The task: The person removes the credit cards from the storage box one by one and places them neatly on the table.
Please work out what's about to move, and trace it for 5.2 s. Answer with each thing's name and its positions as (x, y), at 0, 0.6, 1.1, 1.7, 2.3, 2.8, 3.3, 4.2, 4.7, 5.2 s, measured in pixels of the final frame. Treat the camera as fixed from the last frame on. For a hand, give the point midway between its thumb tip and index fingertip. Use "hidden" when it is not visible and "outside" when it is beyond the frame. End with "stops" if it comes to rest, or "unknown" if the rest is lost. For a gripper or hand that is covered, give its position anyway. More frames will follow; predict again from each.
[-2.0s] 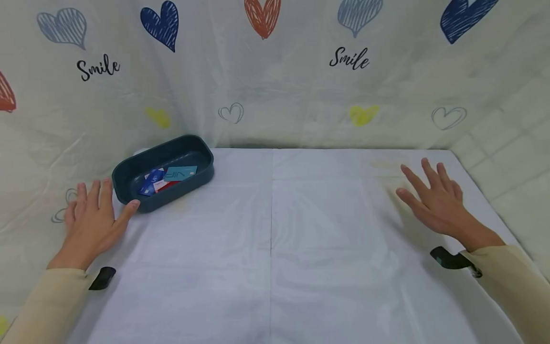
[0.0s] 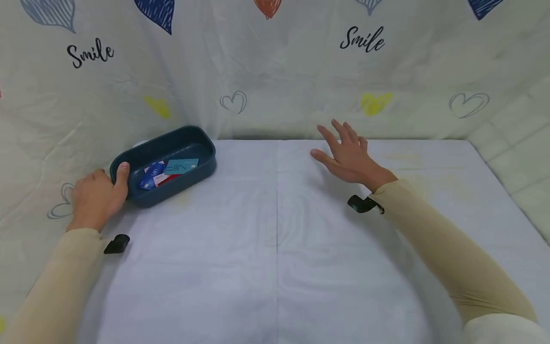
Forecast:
dark teal storage box: (163, 166) (164, 166) (165, 166) (172, 170) (174, 171) (176, 172) (179, 173) (193, 182) (202, 186) (213, 188)
light teal VIP card: (181, 166) (181, 166) (182, 167) (189, 172) (191, 174) (192, 176) (196, 179) (209, 188) (218, 191) (229, 194)
left hand: (117, 173) (120, 181) (122, 177) (128, 174) (132, 173) (132, 174) (137, 176) (150, 184) (159, 185) (170, 187)
right hand: (325, 139) (295, 139) (271, 144) (239, 147) (218, 147) (229, 156) (231, 162) (247, 172) (257, 177) (269, 180)

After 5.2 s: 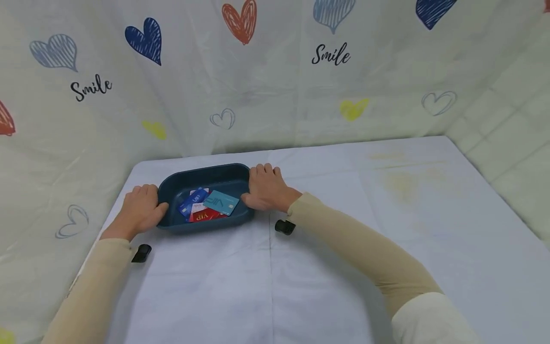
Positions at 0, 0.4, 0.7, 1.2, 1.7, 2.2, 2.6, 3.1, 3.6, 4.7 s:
dark teal storage box: (205, 198) (211, 200) (215, 202) (220, 204) (229, 208) (237, 212) (242, 216) (248, 217) (251, 218) (264, 216)
light teal VIP card: (221, 203) (227, 204) (231, 207) (237, 209) (245, 213) (251, 217) (257, 220) (262, 221) (265, 222) (276, 221)
left hand: (166, 200) (172, 202) (176, 202) (181, 205) (188, 210) (195, 213) (199, 220) (205, 220) (208, 221) (219, 218)
right hand: (256, 186) (263, 190) (268, 193) (275, 196) (284, 200) (294, 204) (300, 207) (306, 208) (309, 209) (322, 211)

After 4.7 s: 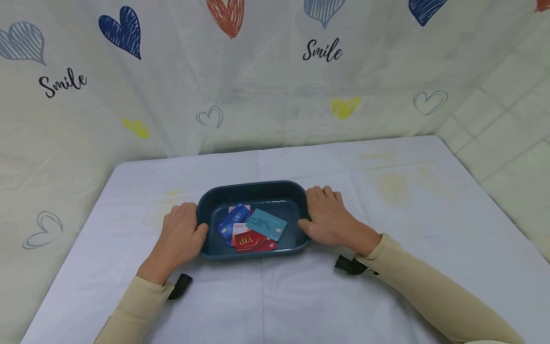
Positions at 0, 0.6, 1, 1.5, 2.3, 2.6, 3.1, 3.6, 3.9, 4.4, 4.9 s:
left hand: (206, 223) (211, 222) (212, 222) (211, 221) (209, 201) (217, 200) (217, 204) (211, 212) stops
right hand: (315, 213) (321, 212) (320, 213) (320, 209) (295, 186) (281, 194) (276, 215) (276, 220) (276, 223) (277, 226) (277, 227)

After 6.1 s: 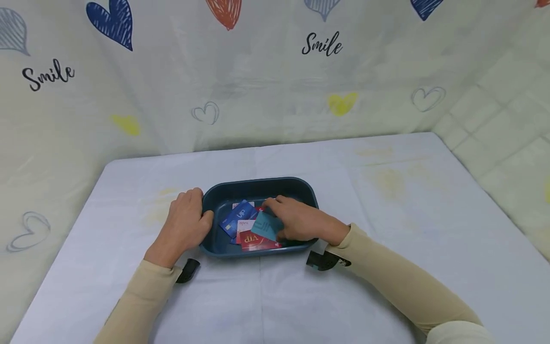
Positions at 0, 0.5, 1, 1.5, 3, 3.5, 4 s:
light teal VIP card: (268, 227) (267, 230) (268, 230) (269, 231) (266, 220) (272, 217) (281, 212)
right hand: (275, 223) (275, 227) (277, 229) (277, 223) (275, 211) (281, 206) (292, 201)

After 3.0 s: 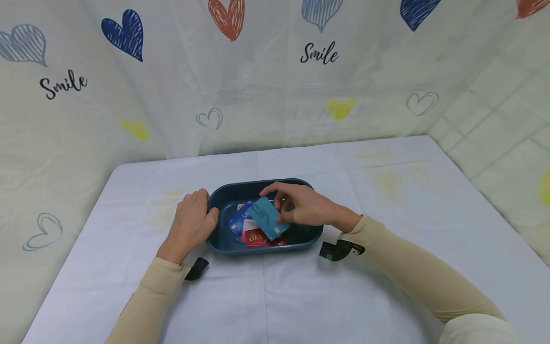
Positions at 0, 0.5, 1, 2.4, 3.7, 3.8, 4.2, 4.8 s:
light teal VIP card: (268, 218) (273, 215) (282, 210) (317, 191) (334, 182) (333, 183) (332, 187) (328, 194)
right hand: (276, 210) (283, 205) (293, 200) (332, 184) (348, 174) (349, 175) (346, 179) (342, 186)

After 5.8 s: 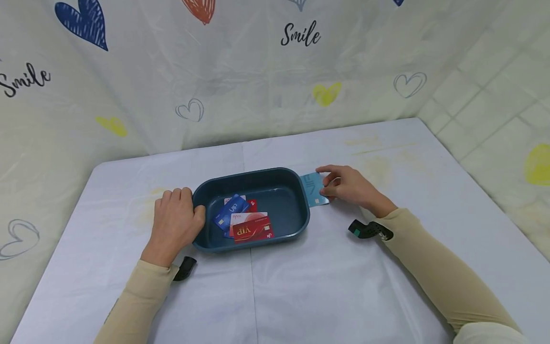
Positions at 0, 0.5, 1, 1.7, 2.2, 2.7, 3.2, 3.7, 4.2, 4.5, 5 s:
right hand: (326, 182) (328, 183) (332, 182) (328, 180) (326, 177) (319, 172) (308, 166) (287, 164) (260, 165) (251, 169) (240, 181)

